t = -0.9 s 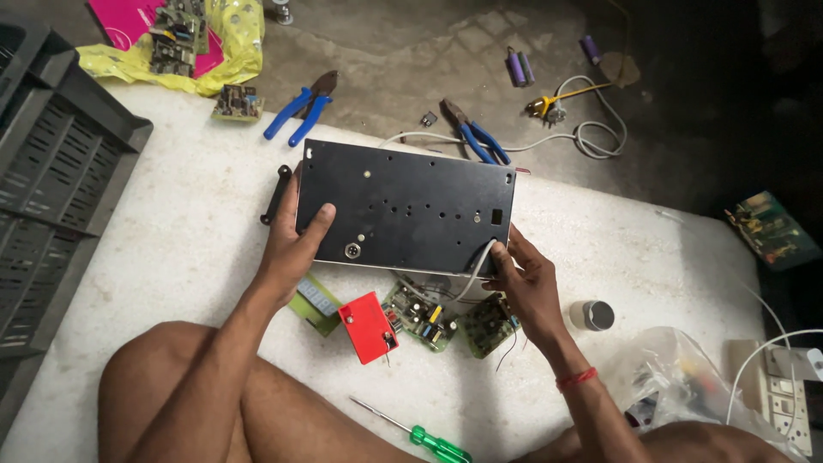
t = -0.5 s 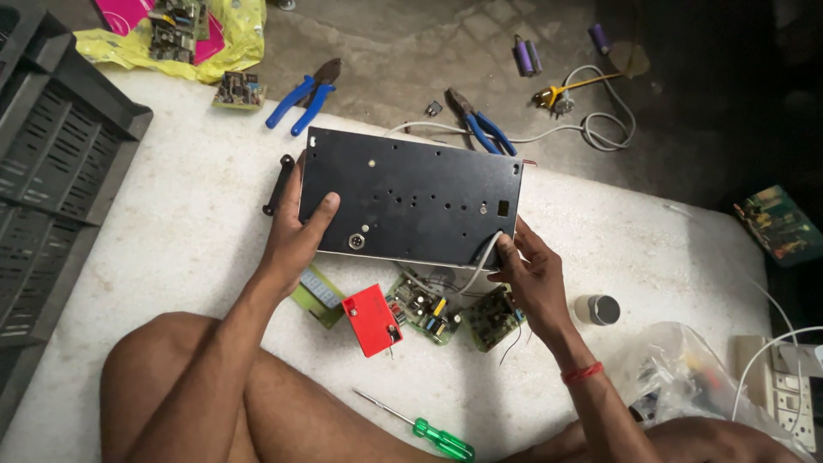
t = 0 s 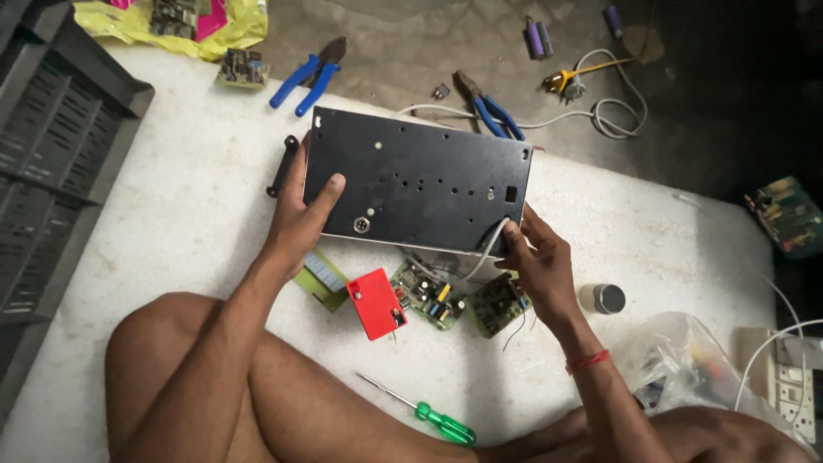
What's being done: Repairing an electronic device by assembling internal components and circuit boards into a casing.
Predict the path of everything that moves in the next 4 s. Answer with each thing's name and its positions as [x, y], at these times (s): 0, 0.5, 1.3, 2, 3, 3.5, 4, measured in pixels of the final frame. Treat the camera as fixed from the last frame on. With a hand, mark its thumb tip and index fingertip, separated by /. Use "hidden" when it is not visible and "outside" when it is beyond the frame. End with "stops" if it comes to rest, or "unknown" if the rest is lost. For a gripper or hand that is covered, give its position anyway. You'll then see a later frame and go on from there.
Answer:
left hand: [342, 182]/[313, 135] [341, 186]/[320, 137] [348, 199]/[320, 129] [324, 147]/[325, 117] [318, 154]/[312, 119] [317, 184]/[311, 166] [318, 182]/[309, 165]
right hand: [508, 228]/[515, 198] [505, 233]/[513, 203] [500, 241]/[513, 207] [520, 219]/[548, 170] [509, 231]/[552, 175] [441, 422]/[442, 405] unknown

